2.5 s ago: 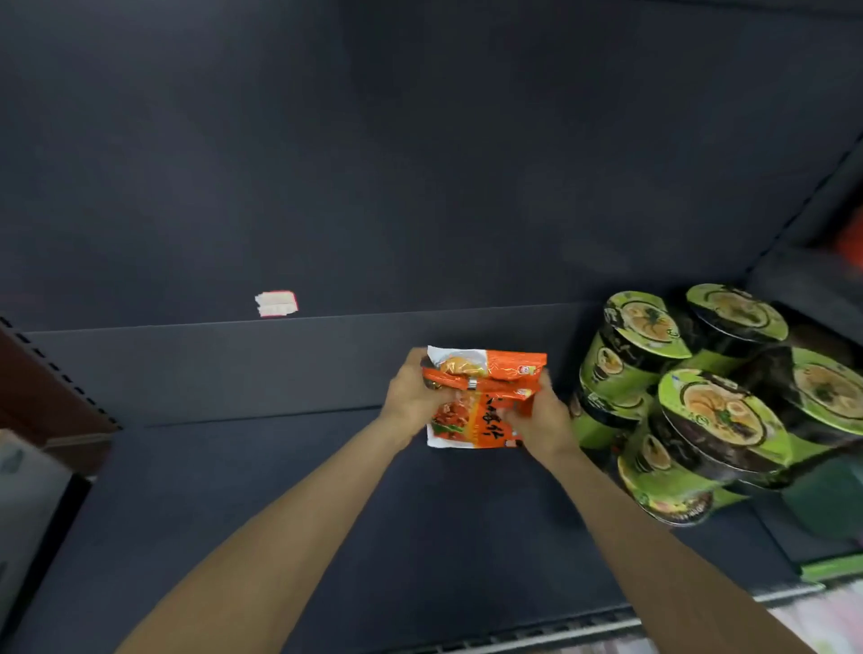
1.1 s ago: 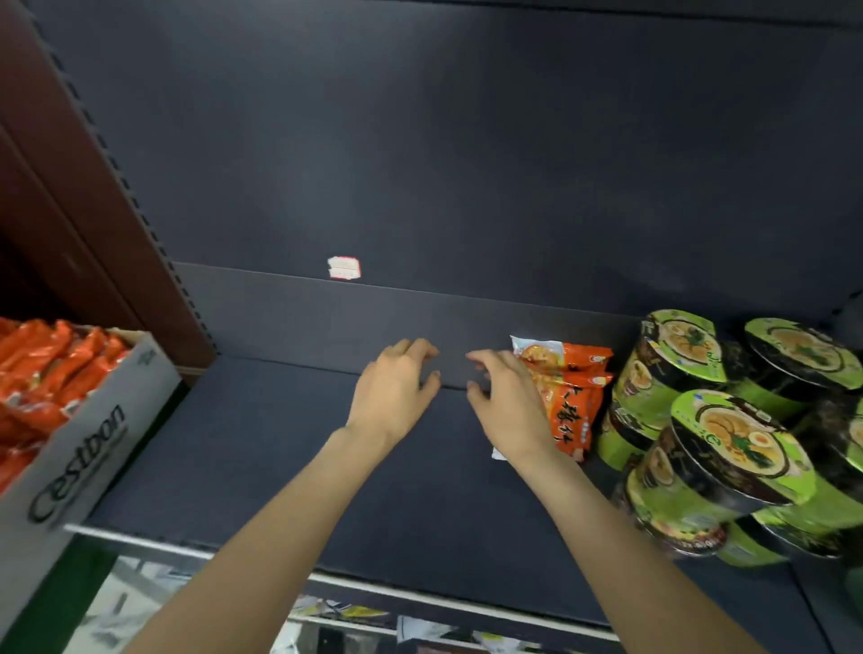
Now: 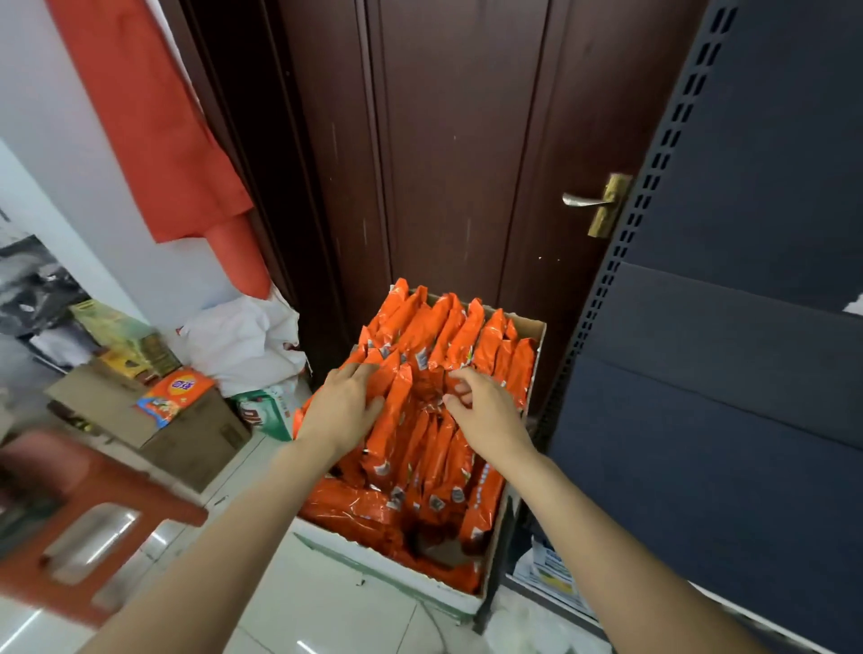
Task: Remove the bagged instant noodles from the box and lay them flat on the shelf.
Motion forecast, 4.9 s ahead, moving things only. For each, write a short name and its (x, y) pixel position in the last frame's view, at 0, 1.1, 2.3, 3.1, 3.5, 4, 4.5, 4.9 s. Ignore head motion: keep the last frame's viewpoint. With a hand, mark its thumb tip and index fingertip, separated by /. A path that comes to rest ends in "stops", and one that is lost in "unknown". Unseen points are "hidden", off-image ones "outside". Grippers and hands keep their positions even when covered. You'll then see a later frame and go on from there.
bunch of orange noodle packets: hidden (398, 432) outside outside outside outside outside outside
left hand: (382, 393)/(378, 355) (371, 425)/(399, 385) outside outside outside outside outside (785, 470)/(762, 447)
right hand: (443, 391)/(445, 367) (394, 411)/(420, 393) outside outside outside outside outside (833, 490)/(803, 465)

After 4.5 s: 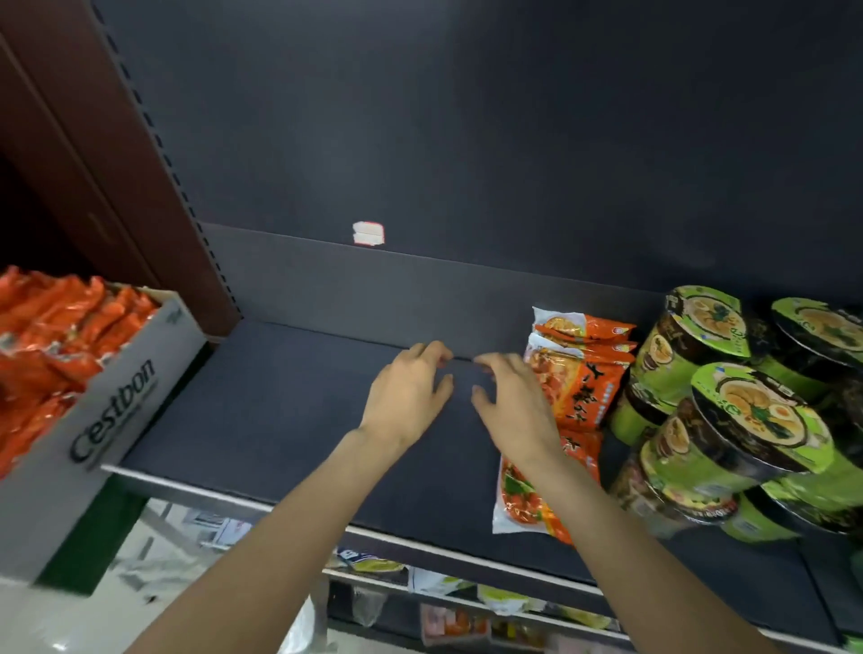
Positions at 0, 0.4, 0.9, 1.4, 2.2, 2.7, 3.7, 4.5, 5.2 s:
bunch of orange noodle packets: (542, 488) (542, 488) (542, 488) (542, 488) (542, 488) (542, 488) (542, 488) (536, 482) (553, 444)
bunch of orange noodle packets: hidden hidden hidden hidden (99, 432) (203, 400) (483, 429) (473, 408) (480, 416)
left hand: (448, 367)/(447, 348) (189, 377)/(196, 362) outside outside outside outside (439, 419)/(432, 369) (467, 415)/(454, 372) (473, 425)/(470, 377)
right hand: (476, 384)/(474, 354) (244, 386)/(240, 371) outside/(3, 359) outside outside outside/(16, 339) (483, 421)/(511, 402) (513, 493)/(532, 432) (548, 464)/(541, 393)

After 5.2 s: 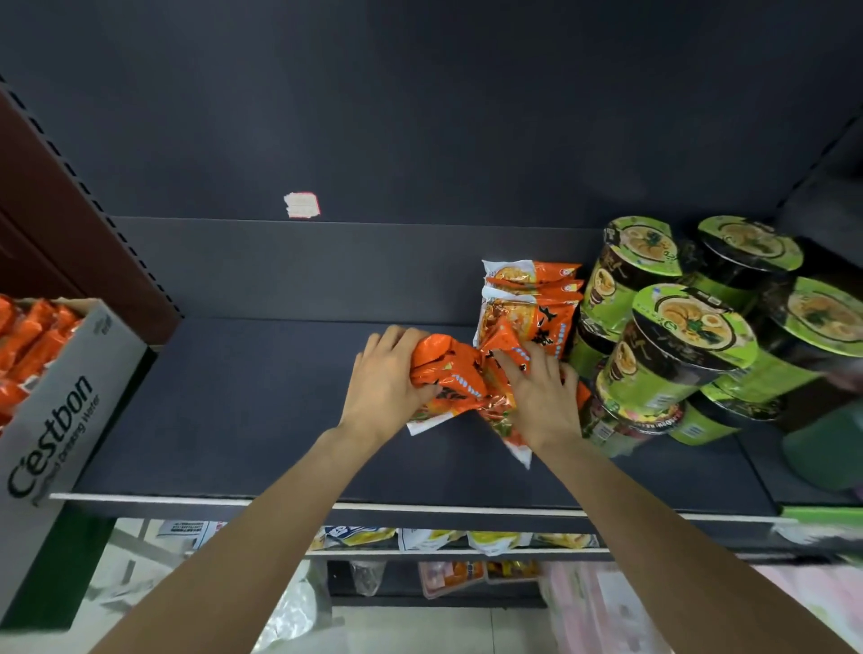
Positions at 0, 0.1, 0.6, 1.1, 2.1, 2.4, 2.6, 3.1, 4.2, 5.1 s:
bunch of orange noodle packets: (519, 391) (520, 360) (525, 323) (537, 323) stops
bunch of orange noodle packets: (448, 378) (450, 380) (480, 388) (513, 382) (512, 382) (523, 372) stops
left hand: (437, 383)/(428, 337) (444, 380)/(428, 335) (471, 374)/(448, 343) (513, 371)/(484, 337) (500, 371)/(490, 325) (423, 337)/(420, 314) (294, 334)/(294, 320) outside outside outside
right hand: (515, 408)/(500, 342) (529, 391)/(498, 328) (517, 345)/(497, 310) (514, 378)/(505, 310) (522, 382)/(509, 315) (454, 347)/(448, 313) (343, 352)/(334, 332) outside outside outside

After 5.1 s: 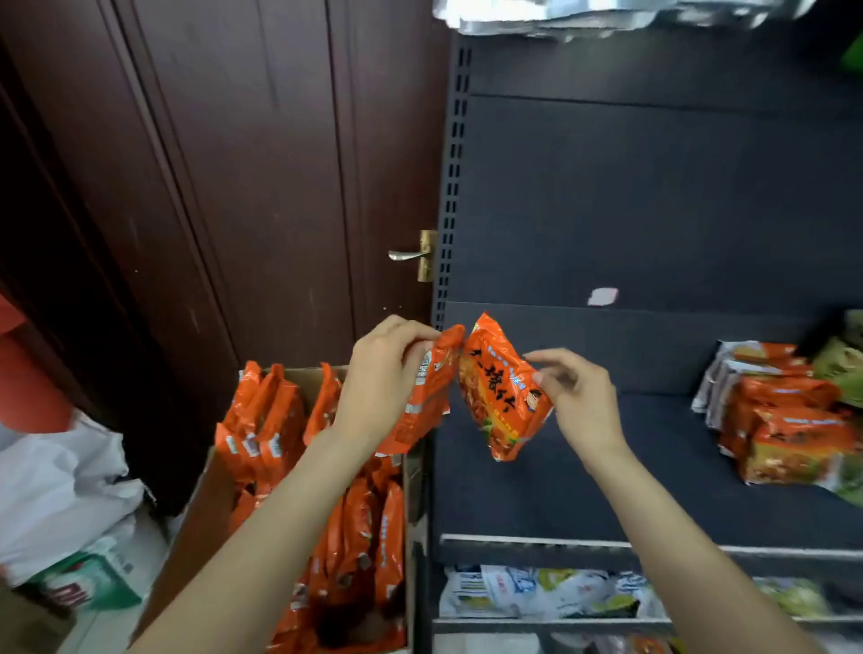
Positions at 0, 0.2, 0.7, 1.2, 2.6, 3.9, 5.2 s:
orange noodle packet: (503, 387) (638, 426) (823, 483) (804, 470) (765, 432) stops
orange noodle packet: (423, 394) (565, 442) (761, 481) (768, 443) (845, 472) (826, 469) (826, 469)
left hand: (421, 341)/(436, 334) (564, 381)/(576, 377) (775, 417)/(787, 418) (786, 397)/(795, 400) (807, 458)/(796, 429) (398, 450)/(397, 442) (269, 401)/(275, 391)
right hand: (541, 375)/(523, 360) (687, 416)/(668, 396) outside/(852, 455) outside/(837, 428) outside (488, 441)/(468, 432) (325, 403)/(313, 398)

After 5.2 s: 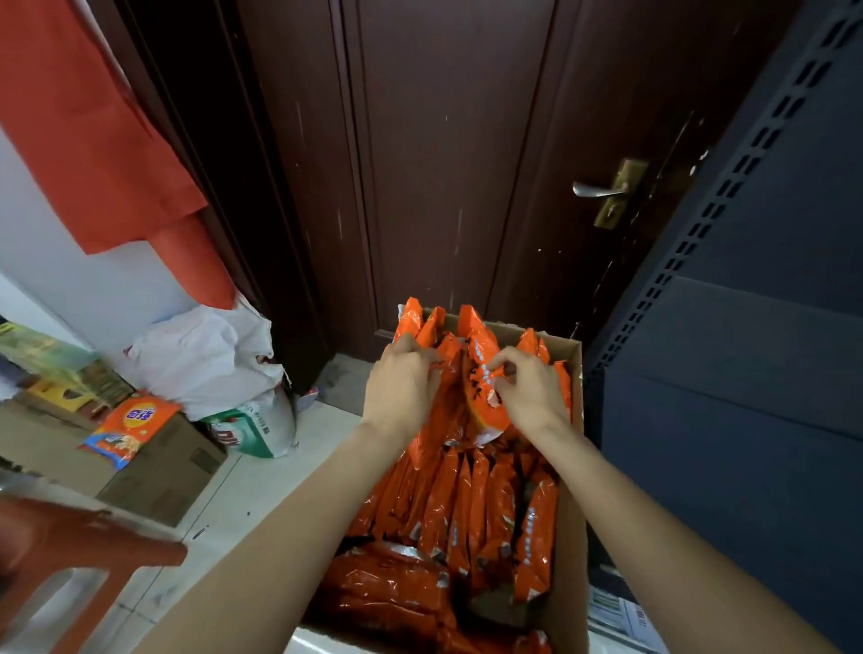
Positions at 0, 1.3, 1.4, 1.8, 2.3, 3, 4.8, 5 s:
orange noodle packet: (483, 378) outside outside outside outside outside outside outside
orange noodle packet: (438, 391) outside outside outside outside outside outside outside
left hand: (441, 361)/(446, 348) outside outside outside outside outside (696, 455)/(682, 432) (552, 445)/(545, 426)
right hand: (497, 375)/(485, 365) outside outside outside outside outside (793, 467)/(763, 450) (647, 456)/(627, 435)

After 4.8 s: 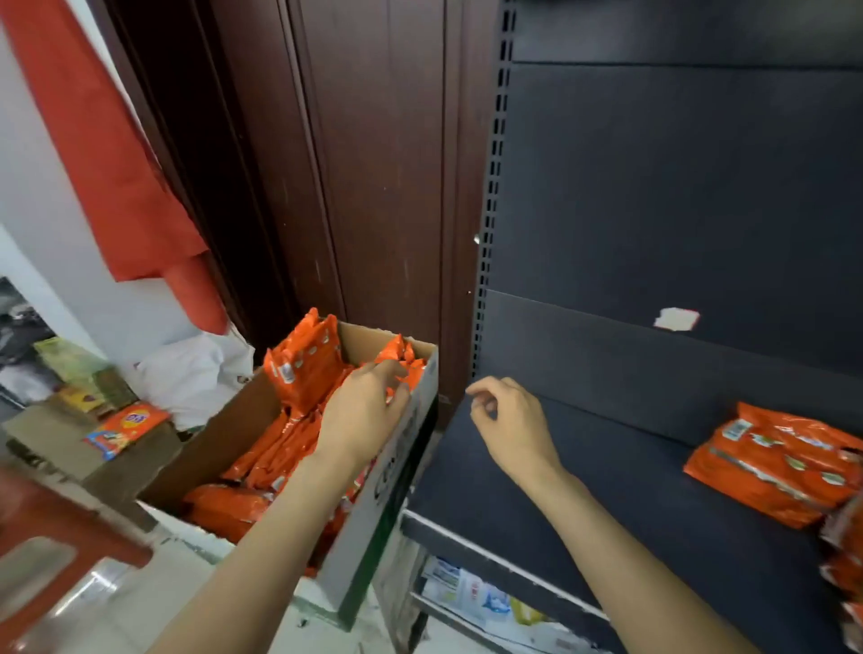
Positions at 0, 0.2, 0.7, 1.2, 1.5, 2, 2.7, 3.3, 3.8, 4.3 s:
orange noodle packet: hidden hidden (385, 367) (381, 381) (365, 376) (408, 337) (751, 494) (793, 496) (822, 492) (784, 456)
orange noodle packet: hidden hidden (371, 362) (360, 373) (311, 353) (364, 332) (682, 454) (748, 478) (764, 492) (764, 496)
left hand: (402, 382)/(405, 372) (319, 378)/(326, 370) (355, 379)/(362, 353) (338, 354)/(339, 329) (318, 340)/(311, 337) (378, 292)/(377, 295) (702, 403)/(697, 407) (773, 436)/(760, 431) (822, 472)/(805, 458) (738, 460)/(712, 411)
right hand: (477, 399)/(465, 389) (389, 392)/(384, 381) (361, 388)/(372, 355) (381, 380)/(378, 381) (384, 362)/(371, 364) (440, 293)/(425, 294) (777, 441)/(772, 441) (835, 464)/(810, 443) (828, 485)/(817, 443) (852, 496)/(827, 457)

